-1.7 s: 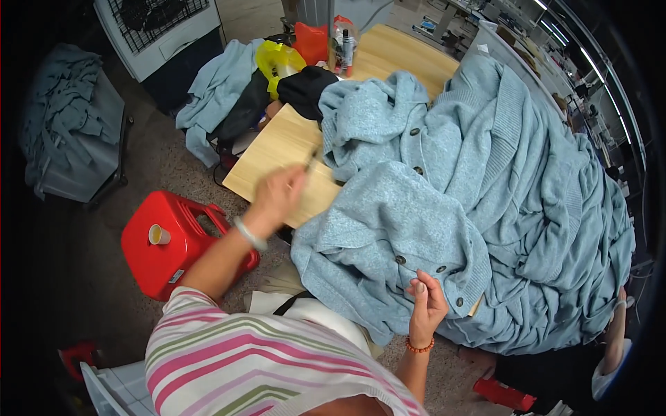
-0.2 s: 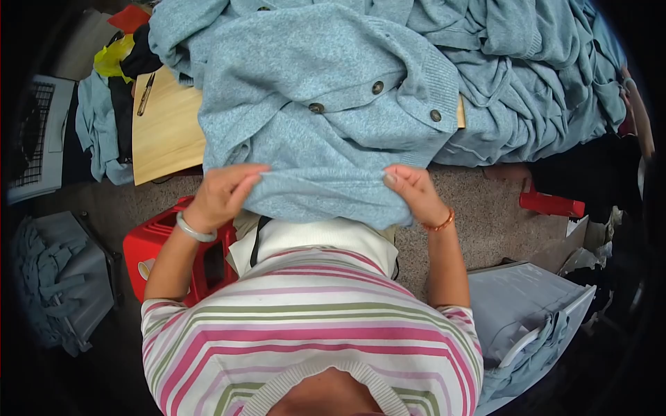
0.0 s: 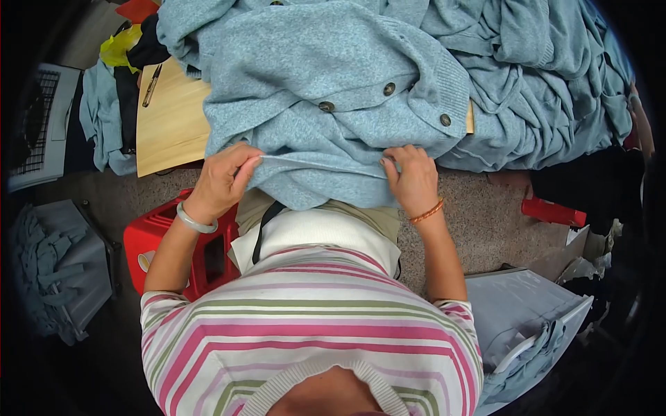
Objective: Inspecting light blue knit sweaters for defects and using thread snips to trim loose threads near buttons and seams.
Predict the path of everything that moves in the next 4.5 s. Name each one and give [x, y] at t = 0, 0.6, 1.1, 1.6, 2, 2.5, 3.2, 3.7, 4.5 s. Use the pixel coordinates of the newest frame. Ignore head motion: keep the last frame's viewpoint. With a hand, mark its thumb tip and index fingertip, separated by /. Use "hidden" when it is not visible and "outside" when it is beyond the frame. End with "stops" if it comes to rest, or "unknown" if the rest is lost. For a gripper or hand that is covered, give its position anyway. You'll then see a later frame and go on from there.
light blue buttoned knit cardigan: [328, 109] [325, 108] [334, 113] [337, 105] [339, 102] [351, 102] [356, 95] [358, 97] [352, 96]
left hand: [255, 161]/[259, 157] [243, 153]/[248, 162] [301, 207]/[304, 187] [308, 136]/[315, 108] [324, 107]/[322, 98] [320, 122]/[319, 123] [320, 124]/[320, 123] [314, 135]/[326, 124] [312, 129]/[316, 128]
right hand: [384, 161]/[386, 155] [349, 176]/[346, 173] [313, 202]/[311, 191] [329, 190]/[331, 182] [336, 165]/[336, 158] [327, 146]/[330, 128] [330, 142]/[339, 110] [328, 142]/[334, 121] [325, 149]/[332, 144]

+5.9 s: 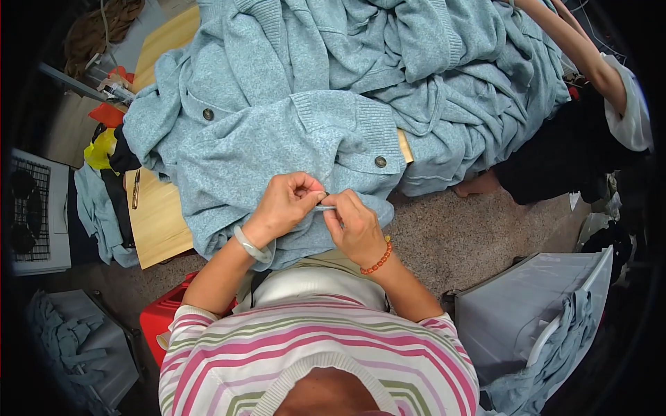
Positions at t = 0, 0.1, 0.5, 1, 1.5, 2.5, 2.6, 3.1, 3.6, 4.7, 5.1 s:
light blue buttoned knit cardigan: [283, 168] [281, 167] [283, 170] [281, 176] [295, 171] [263, 175] [261, 175] [249, 183] [270, 176] [298, 170] [285, 170]
left hand: [322, 196]/[318, 194] [319, 191]/[318, 193] [308, 211]/[315, 197] [299, 205]/[303, 200] [297, 200]/[297, 185] [345, 173]/[343, 169] [354, 186]/[347, 184] [346, 208]/[346, 191] [324, 192]/[325, 189] [389, 188]/[389, 180] [390, 184]/[385, 183]
right hand: [329, 211]/[327, 197] [328, 210]/[329, 191] [322, 214]/[323, 194] [319, 214]/[315, 206] [346, 218]/[350, 212] [355, 206]/[355, 198] [357, 203]/[357, 195] [351, 206]/[352, 189] [347, 202]/[337, 186] [391, 205]/[391, 197] [392, 203]/[395, 193]

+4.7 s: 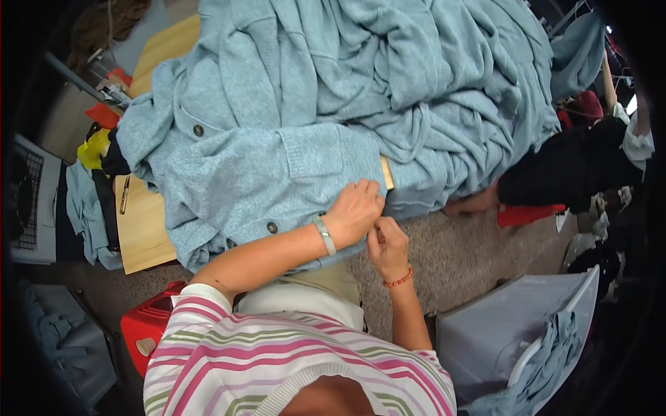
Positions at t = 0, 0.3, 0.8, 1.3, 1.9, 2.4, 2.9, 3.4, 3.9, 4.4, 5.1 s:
light blue buttoned knit cardigan: [276, 192] [262, 193] [227, 200] [212, 216] [217, 222] [281, 221] [582, 301] [540, 394] [545, 377] hidden hidden
light blue buttoned knit cardigan: [221, 99] [221, 99] [221, 99] [221, 99] [221, 99] [221, 99] [221, 99] [221, 99] [221, 99] [221, 99] [408, 120]
left hand: [368, 210]/[368, 203] [369, 207]/[364, 205] [369, 217]/[363, 210] [349, 230]/[353, 229] [232, 242]/[211, 221] [243, 347]/[258, 340] [319, 308]/[329, 302] [298, 272]/[304, 260] [209, 119]/[202, 87] [207, 123]/[211, 115] [244, 180]/[214, 121]
right hand: [370, 227]/[370, 219] [371, 225]/[374, 216] [371, 225]/[372, 205] [374, 236]/[362, 224] [396, 219]/[398, 216] [256, 282]/[247, 244] [588, 312]/[593, 308] [546, 339]/[543, 339] [477, 203]/[477, 197] [344, 168]/[346, 140] [475, 150]/[461, 134]

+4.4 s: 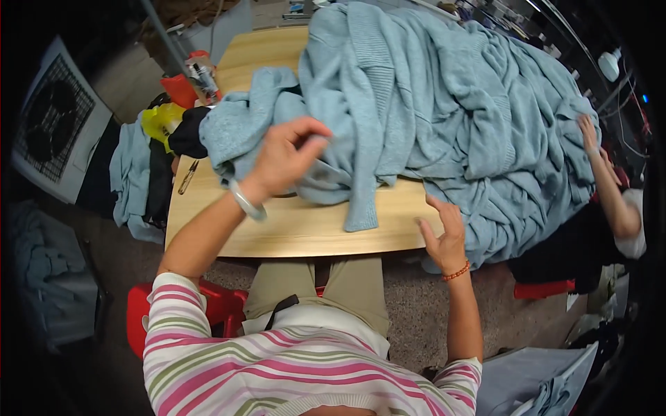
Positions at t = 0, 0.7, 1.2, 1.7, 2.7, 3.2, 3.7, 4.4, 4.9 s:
light blue buttoned knit cardigan: [328, 161] [476, 194] [397, 247] [320, 238] [496, 316] [440, 355] [457, 258] [339, 188] [341, 192]
left hand: [322, 145]/[327, 139] [332, 205]/[327, 145] [369, 187]/[397, 186] [201, 204]/[218, 179] [415, 398]/[451, 390] [450, 343]/[454, 335] [432, 201]/[469, 201] [237, 207]/[234, 190] [268, 288]/[277, 280]
right hand: [419, 220]/[428, 197] [523, 227]/[515, 212] [377, 332]/[384, 312] [407, 197]/[416, 182] [590, 347]/[599, 335] [482, 348]/[488, 339] [528, 277]/[531, 260] [329, 171]/[323, 134] [398, 243]/[392, 239]

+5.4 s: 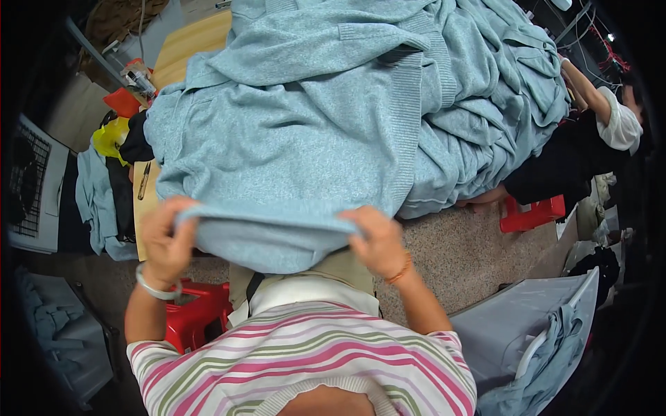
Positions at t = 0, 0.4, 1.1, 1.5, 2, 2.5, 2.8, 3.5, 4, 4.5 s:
light blue buttoned knit cardigan: [297, 151] [290, 154] [301, 134] [294, 130] [282, 146] [292, 153] [281, 148] [283, 148] [281, 150] [288, 150]
left hand: [190, 215]/[193, 209] [204, 158]/[198, 163] [236, 75]/[245, 62] [198, 63]/[188, 71] [215, 136]/[210, 123] [199, 183]/[198, 177] [193, 156]/[191, 162] [235, 128]/[231, 123] [236, 143]/[245, 127] [242, 94]/[240, 93]
right hand: [355, 234]/[345, 214] [416, 134]/[407, 131] [402, 49]/[392, 31] [380, 62]/[393, 73] [381, 138]/[387, 140] [349, 162]/[362, 149] [395, 146]/[411, 158] [248, 122]/[242, 110] [259, 132]/[254, 123] [252, 137]/[249, 127]

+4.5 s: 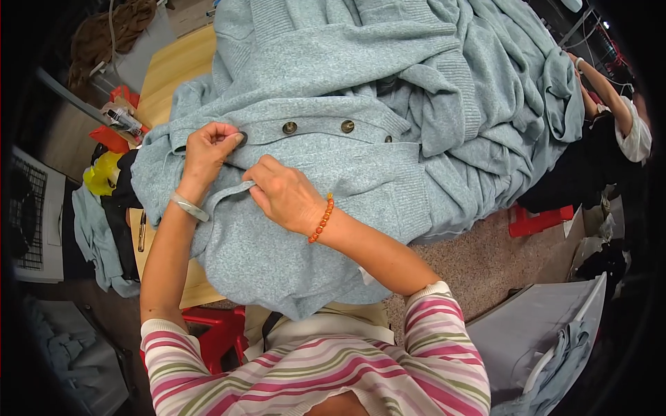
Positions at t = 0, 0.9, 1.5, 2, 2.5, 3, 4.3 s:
light blue buttoned knit cardigan: [297, 198] [300, 193] [298, 204] [296, 201] [305, 197] [287, 196] [311, 209]
left hand: [239, 134]/[236, 132] [237, 185]/[240, 161] [230, 171]/[233, 169] [280, 172]/[285, 161] [284, 136]/[284, 127] [310, 154]/[304, 161] [339, 185]/[350, 176]
right hand: [255, 190]/[250, 179] [250, 177]/[249, 159] [257, 175]/[248, 168] [317, 176]/[313, 170] [307, 171]/[305, 162] [311, 174]/[308, 152] [363, 188]/[367, 181]

